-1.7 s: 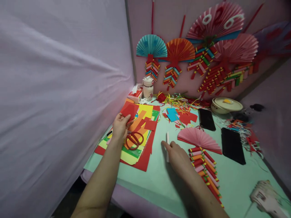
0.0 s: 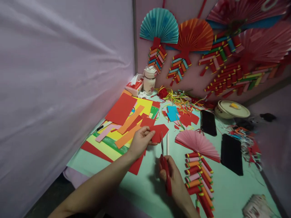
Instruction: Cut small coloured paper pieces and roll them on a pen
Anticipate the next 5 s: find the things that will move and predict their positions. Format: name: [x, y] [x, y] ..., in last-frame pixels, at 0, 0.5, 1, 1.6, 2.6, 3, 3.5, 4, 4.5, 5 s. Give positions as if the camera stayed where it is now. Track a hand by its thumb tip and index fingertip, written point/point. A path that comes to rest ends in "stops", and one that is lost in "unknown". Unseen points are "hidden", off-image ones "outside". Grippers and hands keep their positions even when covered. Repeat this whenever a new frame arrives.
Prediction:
small red paper piece: [159, 133] [160, 136] [160, 137] [159, 137] [161, 141] [159, 140] [155, 135] [157, 134] [161, 136] [162, 142]
left hand: [157, 131]/[152, 134] [159, 133]/[153, 135] [160, 134]/[154, 136] [158, 131]/[156, 139] [161, 136]/[157, 143] [160, 135]/[158, 142] [155, 129]/[154, 135] [159, 136]/[158, 133] [162, 139]/[158, 132] [165, 143]/[162, 134]
right hand: [158, 167]/[160, 165] [156, 167]/[160, 165] [158, 165]/[161, 167] [156, 168]/[162, 169] [158, 167]/[164, 167] [158, 164]/[164, 168] [164, 163]/[163, 166] [165, 166]/[164, 166] [159, 171]/[166, 170] [161, 168]/[166, 171]

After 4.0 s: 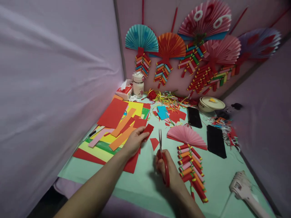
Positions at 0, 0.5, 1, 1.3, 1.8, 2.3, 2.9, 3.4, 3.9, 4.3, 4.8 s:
red-handled scissors: [163, 159] [162, 162] [162, 160] [162, 161] [163, 158] [163, 163] [158, 162] [160, 166] stops
small red paper piece: [148, 131] [152, 132] [153, 137] [153, 138] [146, 131] [153, 131] [147, 137] [150, 140] [150, 140] [150, 139] [151, 141]
left hand: [151, 132]/[150, 131] [153, 133]/[149, 129] [155, 137]/[153, 130] [156, 138]/[153, 131] [146, 129]/[143, 128] [152, 130]/[147, 130] [148, 138]/[141, 135] [152, 141]/[145, 136] [153, 142]/[146, 138] [153, 141]/[145, 134] [154, 143]/[146, 135]
right hand: [157, 157]/[158, 159] [153, 164]/[160, 162] [154, 159]/[160, 163] [154, 159]/[161, 163] [158, 157]/[161, 160] [157, 161]/[162, 163] [151, 161]/[156, 163] stops

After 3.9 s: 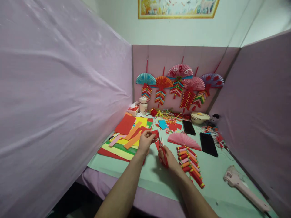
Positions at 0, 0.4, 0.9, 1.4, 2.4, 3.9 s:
red-handled scissors: [163, 152] [163, 152] [163, 152] [164, 153] [173, 145] hidden
right hand: [158, 148]/[160, 153] [158, 148]/[159, 153] [158, 148]/[160, 153] [157, 148]/[161, 154] [165, 143]/[168, 146] unknown

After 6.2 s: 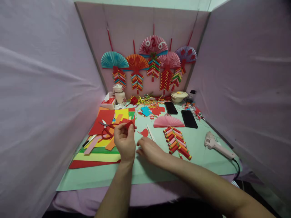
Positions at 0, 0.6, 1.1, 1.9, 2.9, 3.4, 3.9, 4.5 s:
white pen: [151, 133] [152, 127] [170, 120] [182, 122] [168, 127] [167, 133] [164, 131] [161, 132]
small red paper piece: [130, 125] [145, 127] [145, 116] [151, 137] [151, 140] stops
tapered red paper offcut: [145, 133] [146, 127] [146, 122] [142, 119] stops
left hand: [132, 125]/[128, 125] [146, 127]/[144, 128] [149, 117]/[146, 119] [156, 154]/[152, 141] [157, 163]/[152, 146] [157, 165]/[153, 147] [158, 166]/[154, 146] [157, 168]/[155, 150]
right hand: [136, 150]/[136, 148] [157, 135]/[151, 131] [166, 126]/[164, 119] [182, 121]/[182, 121] [162, 133]/[163, 135] [161, 136]/[161, 137] [157, 134]/[158, 134] [155, 138]/[157, 139]

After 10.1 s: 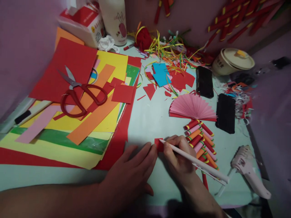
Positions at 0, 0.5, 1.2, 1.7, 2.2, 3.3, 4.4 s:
left hand: [155, 190]/[157, 154] [155, 190]/[157, 153] [154, 191]/[157, 153] [154, 191]/[157, 154] [154, 193]/[157, 154] [155, 192]/[157, 154] [155, 200]/[157, 154]
right hand: [165, 144]/[169, 148] [164, 144]/[168, 148] [164, 144]/[168, 150] [166, 143]/[169, 150] [165, 144]/[168, 150] [165, 144]/[170, 152] [165, 149]/[170, 155]

